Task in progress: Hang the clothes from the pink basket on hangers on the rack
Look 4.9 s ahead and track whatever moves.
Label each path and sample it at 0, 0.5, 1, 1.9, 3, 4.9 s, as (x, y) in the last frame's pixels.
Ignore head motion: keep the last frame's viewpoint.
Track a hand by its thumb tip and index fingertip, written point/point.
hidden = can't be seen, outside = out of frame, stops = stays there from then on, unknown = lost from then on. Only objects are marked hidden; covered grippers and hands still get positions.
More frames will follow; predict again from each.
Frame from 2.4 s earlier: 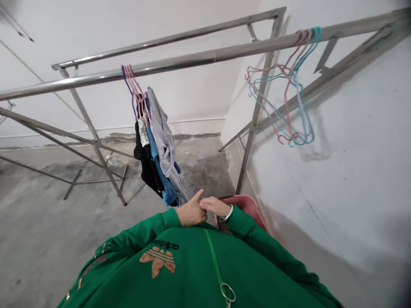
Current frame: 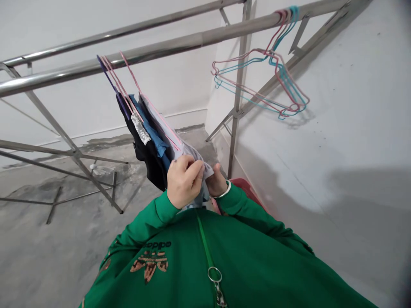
light gray garment: (183, 158) (250, 182) (280, 189) (239, 194) (239, 191) (239, 191)
blue garment: (154, 137) (154, 137) (154, 137) (154, 137) (161, 153) (195, 186)
pink hanger: (154, 111) (171, 98) (171, 98) (171, 98) (173, 93) (251, 99)
left hand: (200, 168)/(203, 165) (213, 180)/(212, 158) (264, 179)/(270, 179) (196, 202)/(197, 201) (158, 143)/(159, 136) (191, 168)/(188, 157)

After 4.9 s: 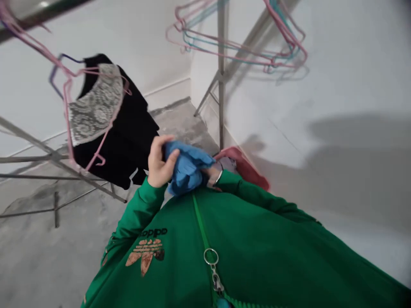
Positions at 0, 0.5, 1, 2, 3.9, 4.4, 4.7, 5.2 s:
blue garment: (186, 167) (213, 171) (225, 172) hidden (239, 177) (239, 177) hidden hidden
black top with white lace: (116, 124) (116, 124) (116, 124) (127, 135) hidden (272, 149) (247, 157) (215, 168)
black garment with metal buttons: (96, 67) (96, 67) (96, 67) (96, 67) (96, 67) (96, 67) (96, 67) (105, 136)
pink hanger: (90, 115) (90, 115) (90, 115) (106, 106) (111, 111) stops
left hand: (176, 150)/(172, 138) (199, 178)/(199, 176) (171, 176)/(173, 173) (128, 129)/(117, 125) (190, 171)/(190, 167) (187, 178)/(187, 175) (140, 190)/(146, 183) (115, 137)/(103, 131)

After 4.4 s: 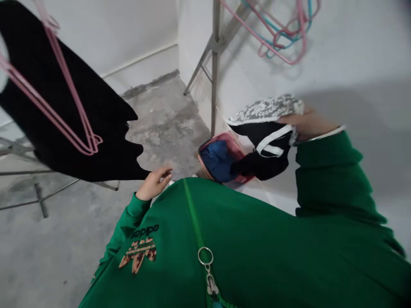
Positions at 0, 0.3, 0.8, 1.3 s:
black top with white lace: (266, 141) (239, 150) (204, 160) (204, 160)
black garment with metal buttons: (71, 115) (71, 115) (92, 127) (77, 134)
left hand: (173, 175)/(174, 170) (110, 205)/(119, 194) (70, 134)/(54, 125) (49, 175)/(41, 172)

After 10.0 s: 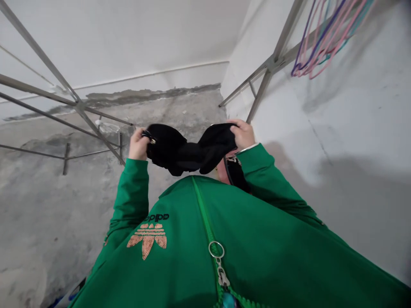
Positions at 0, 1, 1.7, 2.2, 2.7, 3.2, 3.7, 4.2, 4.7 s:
black garment with metal buttons: (189, 152) (175, 142) (180, 135) (186, 145) (169, 172) (182, 163) (177, 148) (180, 145) (190, 148)
purple hanger: (307, 43) (307, 43) (307, 43) (307, 43) outside (318, 3) (226, 138) (195, 142) (203, 137)
right hand: (229, 129)/(224, 124) (173, 129)/(177, 139) (194, 102)/(189, 115) (208, 98)/(209, 104) outside (294, 70)/(293, 73) (243, 135)/(240, 140) (192, 143)/(194, 147) (211, 129)/(215, 135)

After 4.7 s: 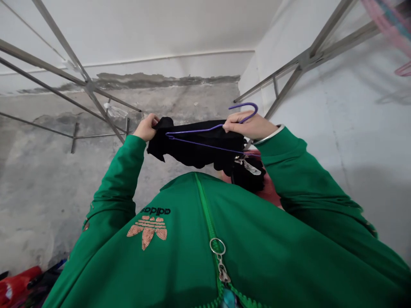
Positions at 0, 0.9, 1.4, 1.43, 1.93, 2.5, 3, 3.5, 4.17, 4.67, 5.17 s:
black garment with metal buttons: (196, 144) (205, 140) (191, 138) (190, 139) (167, 140) (168, 147) (170, 133) (185, 140) (196, 145) (195, 150) (206, 147)
purple hanger: (212, 137) (218, 129) (230, 127) (226, 127) (224, 123) (199, 132) (182, 116) (201, 116) (220, 131) (210, 135) (218, 134)
left hand: (156, 130)/(159, 122) (189, 127)/(189, 123) (191, 116)/(189, 116) (190, 115)/(188, 116) (177, 111)/(173, 115) (154, 129)/(157, 129) (152, 120)/(155, 116) (169, 122)/(166, 121) (159, 137)/(156, 122) (173, 145)/(175, 143) (189, 133)/(189, 126)
right hand: (222, 126)/(225, 133) (217, 122)/(221, 129) (251, 114)/(239, 118) (253, 111)/(241, 117) (187, 147)/(187, 144) (197, 132)/(190, 127) (221, 123)/(215, 119) (217, 141)/(216, 130) (240, 104)/(230, 123) (226, 111)/(210, 122) (224, 111)/(220, 125)

